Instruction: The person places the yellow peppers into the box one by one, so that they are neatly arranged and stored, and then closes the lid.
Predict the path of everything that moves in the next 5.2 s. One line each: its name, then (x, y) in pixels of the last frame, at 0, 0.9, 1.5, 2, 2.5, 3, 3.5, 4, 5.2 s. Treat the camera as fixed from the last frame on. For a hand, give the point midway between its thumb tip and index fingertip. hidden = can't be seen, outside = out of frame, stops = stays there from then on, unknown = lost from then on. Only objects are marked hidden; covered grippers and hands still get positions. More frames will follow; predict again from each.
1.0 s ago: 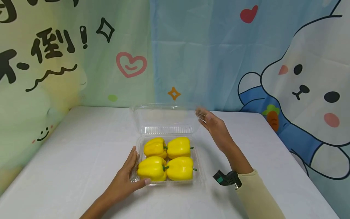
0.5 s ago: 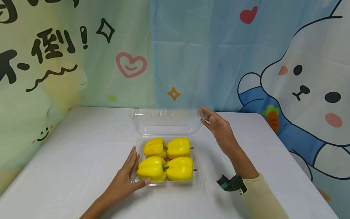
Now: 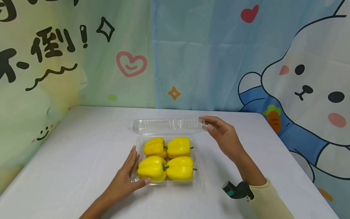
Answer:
clear plastic clamshell box: (168, 151) (167, 155) (168, 156) (168, 157) stops
left hand: (149, 162) (148, 162) (149, 162) (145, 161) (148, 159) (147, 159) (147, 161) (140, 165) (142, 176)
right hand: (208, 122) (206, 136) (206, 148) (206, 159) (204, 166) (204, 166) (205, 161) stops

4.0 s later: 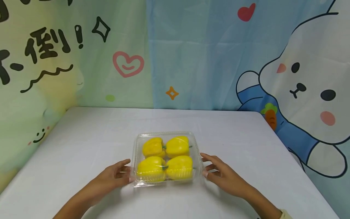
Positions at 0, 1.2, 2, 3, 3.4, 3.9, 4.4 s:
left hand: (138, 166) (140, 177) stops

